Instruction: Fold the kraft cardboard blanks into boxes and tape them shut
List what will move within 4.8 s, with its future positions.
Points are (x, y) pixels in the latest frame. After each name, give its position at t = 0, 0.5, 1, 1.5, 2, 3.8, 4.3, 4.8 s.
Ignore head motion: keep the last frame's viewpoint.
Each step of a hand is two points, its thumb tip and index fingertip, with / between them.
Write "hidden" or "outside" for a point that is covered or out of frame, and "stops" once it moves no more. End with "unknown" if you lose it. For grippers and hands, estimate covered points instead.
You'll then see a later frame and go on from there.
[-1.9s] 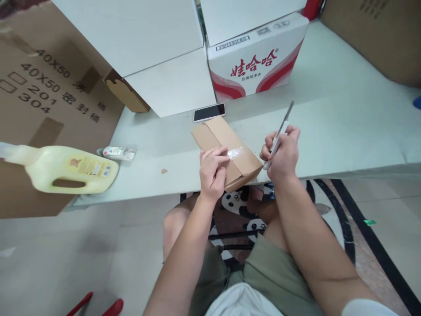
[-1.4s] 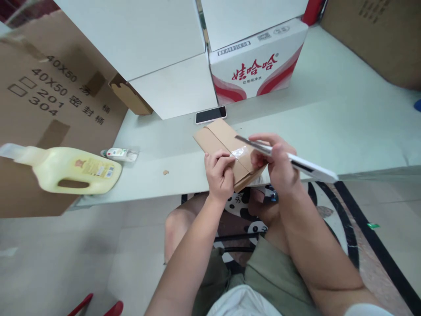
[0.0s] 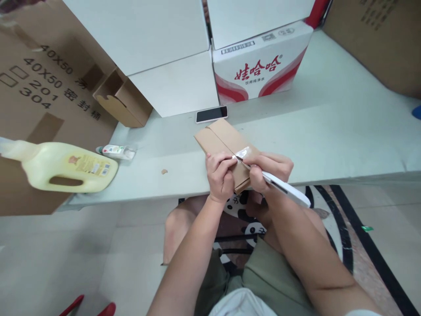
small kraft cardboard box: (225, 149) (230, 154) (208, 157) (208, 158) (203, 158) (219, 221) (225, 248) hidden
white utility knife: (276, 183) (309, 169) (256, 154) (259, 147) stops
left hand: (228, 170)/(237, 163) (223, 173)/(233, 165) (195, 192)/(182, 173) (192, 190)/(185, 177) (186, 190)/(176, 177) unknown
right hand: (254, 165)/(244, 169) (311, 158)/(283, 147) (257, 160)/(252, 141) (237, 176)/(230, 156) (229, 176)/(226, 169) (233, 183)/(220, 164) (237, 175)/(227, 167) (259, 139)/(246, 144)

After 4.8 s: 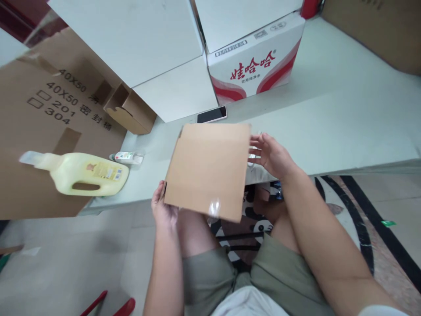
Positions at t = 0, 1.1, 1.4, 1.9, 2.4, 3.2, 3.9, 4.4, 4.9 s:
small kraft cardboard box: hidden (217, 154) (188, 177) (222, 170) outside (309, 38) stops
small kraft cardboard box: (130, 110) (130, 110) (130, 110) (130, 110) (130, 110) (130, 110) (130, 110) (127, 113) (170, 138)
white utility knife: (253, 156) (253, 156) (253, 156) (253, 156) (253, 156) (253, 156) (171, 146) (102, 120) (124, 143)
right hand: (254, 136)/(243, 141) (239, 164)/(233, 160) (220, 184)/(203, 181) (253, 192)/(253, 192) (396, 93)/(405, 94) (286, 144)/(285, 138) (199, 148)/(201, 139) (122, 125)/(119, 113) (163, 131)/(165, 127)

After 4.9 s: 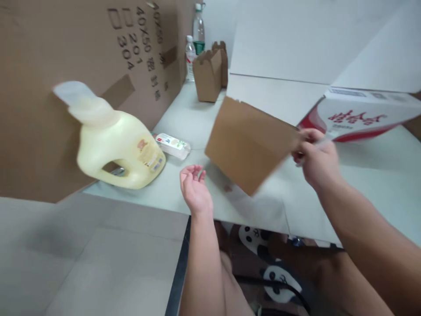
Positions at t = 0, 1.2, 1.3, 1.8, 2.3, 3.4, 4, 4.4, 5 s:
small kraft cardboard box: (253, 145) (331, 189) (327, 187) (319, 186) (323, 192) (294, 170) (341, 187) (323, 198) (328, 206)
white utility knife: (319, 146) outside outside outside outside outside outside outside (409, 202)
left hand: (189, 171)/(193, 170) (322, 188)/(305, 179) (327, 191)/(306, 178) (335, 190)/(309, 147) (319, 188)/(317, 185) (282, 171)/(279, 169) (312, 204)/(307, 204) (322, 189)/(312, 166) (324, 192)/(317, 174)
right hand: (294, 141)/(298, 137) outside/(401, 216) outside/(403, 194) (397, 204)/(397, 183) (399, 201)/(384, 185) (392, 207)/(357, 189) outside (400, 238)/(386, 228) (392, 201)/(379, 199)

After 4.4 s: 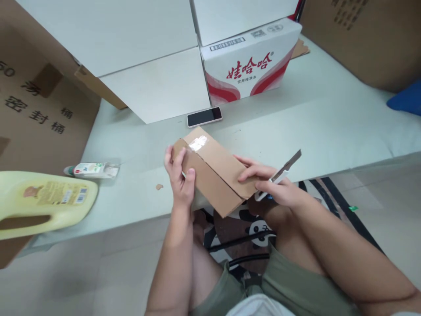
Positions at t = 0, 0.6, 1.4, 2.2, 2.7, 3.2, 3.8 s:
small kraft cardboard box: (214, 171) (224, 175) (226, 176) (223, 170) (228, 173) (231, 172) (217, 152)
white utility knife: (279, 176) (264, 148) (225, 163) (223, 178) (231, 169) (281, 136) (266, 140)
left hand: (191, 170)/(185, 151) (194, 172)/(195, 155) (207, 171)/(206, 153) (208, 169)/(207, 151) (209, 168)/(210, 151) (201, 168)/(201, 150) (169, 161)/(178, 162)
right hand: (251, 185)/(238, 182) (261, 150)/(258, 152) (236, 172)/(226, 163) (228, 186)/(223, 196) (242, 177)/(233, 185) (276, 158)/(270, 151) (262, 164)/(246, 154)

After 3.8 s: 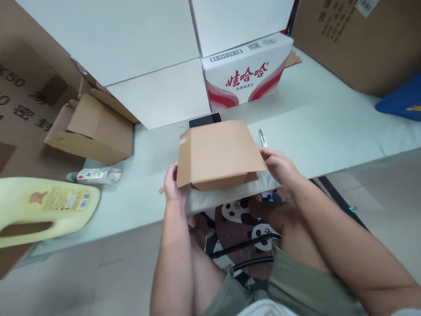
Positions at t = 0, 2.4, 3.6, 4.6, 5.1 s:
small kraft cardboard box: (220, 154) (222, 152) (401, 51) (296, 64) (296, 64)
white utility knife: (262, 140) (262, 140) (262, 140) (200, 147) (37, 161)
left hand: (175, 164)/(183, 165) (191, 170)/(187, 162) (201, 166)/(203, 169) (151, 178)/(162, 179) (123, 184)/(134, 184)
right hand: (263, 165)/(248, 156) (252, 144)/(243, 148) (384, 90)/(400, 95) (209, 150)/(209, 147) (77, 159)/(69, 140)

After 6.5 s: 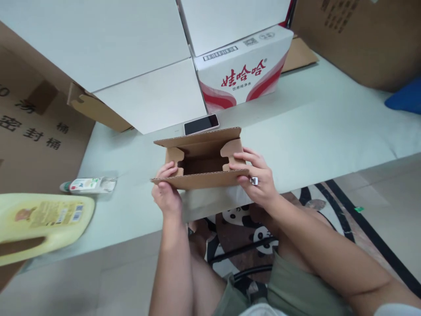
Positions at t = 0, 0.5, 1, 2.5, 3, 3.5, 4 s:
small kraft cardboard box: (201, 161) (210, 161) (209, 161) (205, 182) (237, 190) (238, 188) (240, 179)
white utility knife: (253, 181) (258, 165) (270, 160) (267, 210) (268, 153) (311, 133) (272, 184)
left hand: (159, 183)/(175, 171) (179, 176)/(155, 159) (172, 171)/(174, 162) (177, 180)/(167, 163) (201, 182)/(195, 165) (206, 179)/(199, 164) (214, 177)/(205, 165)
right hand: (235, 178)/(227, 170) (240, 166)/(246, 130) (254, 156)/(243, 144) (253, 216)/(236, 219) (265, 151)/(267, 154) (287, 148)/(286, 141) (233, 180)/(235, 169)

